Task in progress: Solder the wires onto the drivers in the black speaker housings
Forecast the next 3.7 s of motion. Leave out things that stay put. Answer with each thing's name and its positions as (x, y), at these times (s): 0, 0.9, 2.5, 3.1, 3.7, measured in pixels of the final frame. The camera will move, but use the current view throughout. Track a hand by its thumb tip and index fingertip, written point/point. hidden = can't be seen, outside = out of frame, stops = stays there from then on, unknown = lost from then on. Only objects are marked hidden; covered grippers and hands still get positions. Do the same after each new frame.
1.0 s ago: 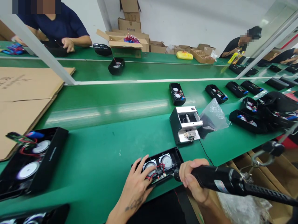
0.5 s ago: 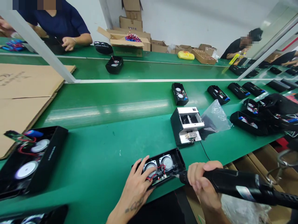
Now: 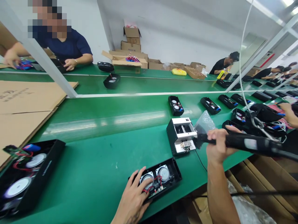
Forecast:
black electric screwdriver: (235, 141) (225, 169) (196, 201) (207, 135) (215, 196)
right hand: (215, 127)/(223, 126) (204, 163)/(209, 158) (175, 192)/(182, 195) (193, 130)/(198, 133) (194, 192)/(196, 185)

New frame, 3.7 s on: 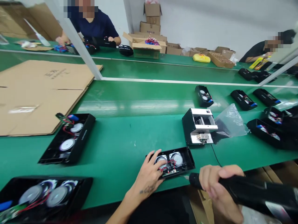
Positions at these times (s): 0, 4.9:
black electric screwdriver: (244, 190) (211, 134)
black speaker housing with two drivers: (171, 163) (165, 98)
black speaker housing with two drivers: (44, 199) (162, 166)
left hand: (166, 178)/(162, 175) (151, 189)/(158, 191)
right hand: (217, 181)/(221, 175) (166, 189)/(165, 188)

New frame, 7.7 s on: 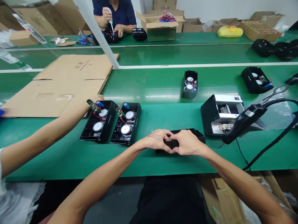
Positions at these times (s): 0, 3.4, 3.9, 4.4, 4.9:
black electric screwdriver: (242, 124) hidden hidden outside (280, 119)
black speaker housing with two drivers: (179, 142) (185, 147) (185, 149) (180, 149) (182, 149)
left hand: (173, 154)/(163, 150) (181, 159)/(182, 154) (180, 158)/(183, 153) (175, 161)/(170, 159) (187, 162)/(188, 155)

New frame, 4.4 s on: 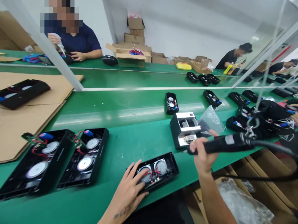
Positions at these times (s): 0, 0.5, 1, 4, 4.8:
black electric screwdriver: (221, 144) (214, 129) (203, 135) (197, 136) (197, 136)
black speaker housing with two drivers: (153, 173) (157, 171) (154, 170) (153, 105) (153, 105)
black speaker housing with two drivers: (85, 157) (85, 157) (85, 157) (85, 157) (146, 170)
left hand: (149, 189)/(144, 187) (160, 186)/(161, 176) (162, 184)/(159, 178) (132, 132)/(129, 124) (166, 183)/(170, 179)
right hand: (195, 140)/(206, 133) (196, 128)/(204, 124) (189, 137)/(195, 131) unknown

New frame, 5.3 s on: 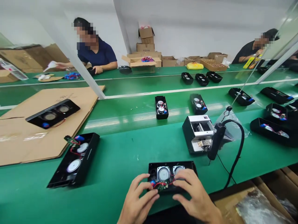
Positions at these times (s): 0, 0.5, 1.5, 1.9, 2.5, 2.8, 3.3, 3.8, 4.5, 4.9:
black electric screwdriver: (216, 142) (216, 142) (216, 142) (216, 142) (216, 142) (216, 142) (216, 142) (216, 142) (222, 146) (236, 134)
black speaker housing with two drivers: (172, 176) (173, 176) (173, 176) (174, 178) (174, 174) (174, 169) (173, 168) (174, 170) (175, 179) (174, 173)
left hand: (154, 192)/(157, 192) (156, 183)/(159, 180) (158, 188)/(166, 183) (163, 193)/(165, 186) (166, 191)/(167, 185) (168, 188)/(163, 181) (168, 182)/(158, 177) (168, 187)/(162, 181) (170, 198)/(165, 196) (168, 186)/(167, 188)
right hand: (177, 191)/(174, 184) (163, 191)/(161, 184) (174, 185)/(168, 189) (178, 190)/(167, 193) (174, 189)/(166, 188) (172, 181)/(165, 176) (169, 180)/(164, 171) (171, 179)/(165, 170) (210, 146)/(215, 145) (216, 130)/(223, 128)

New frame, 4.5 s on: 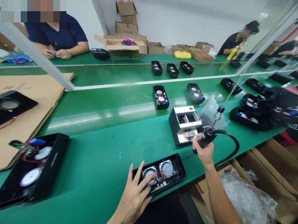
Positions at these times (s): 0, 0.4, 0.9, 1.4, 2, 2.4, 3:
black electric screwdriver: (205, 138) (216, 126) (237, 167) (213, 184) (212, 187) (204, 198) (233, 140)
black speaker housing with two drivers: (159, 174) (158, 168) (159, 169) (159, 169) (159, 170) (159, 171) (158, 167)
left hand: (155, 193)/(150, 192) (152, 182)/(152, 184) (156, 183)/(153, 185) (157, 184)/(153, 185) (156, 184)/(152, 185) (156, 187)/(154, 186) (157, 182)/(152, 183)
right hand: (194, 138)/(199, 137) (200, 123)/(206, 120) (206, 158)/(214, 150) (187, 175)/(193, 166) (184, 177)/(190, 169) (178, 182)/(183, 181) (205, 134)/(216, 132)

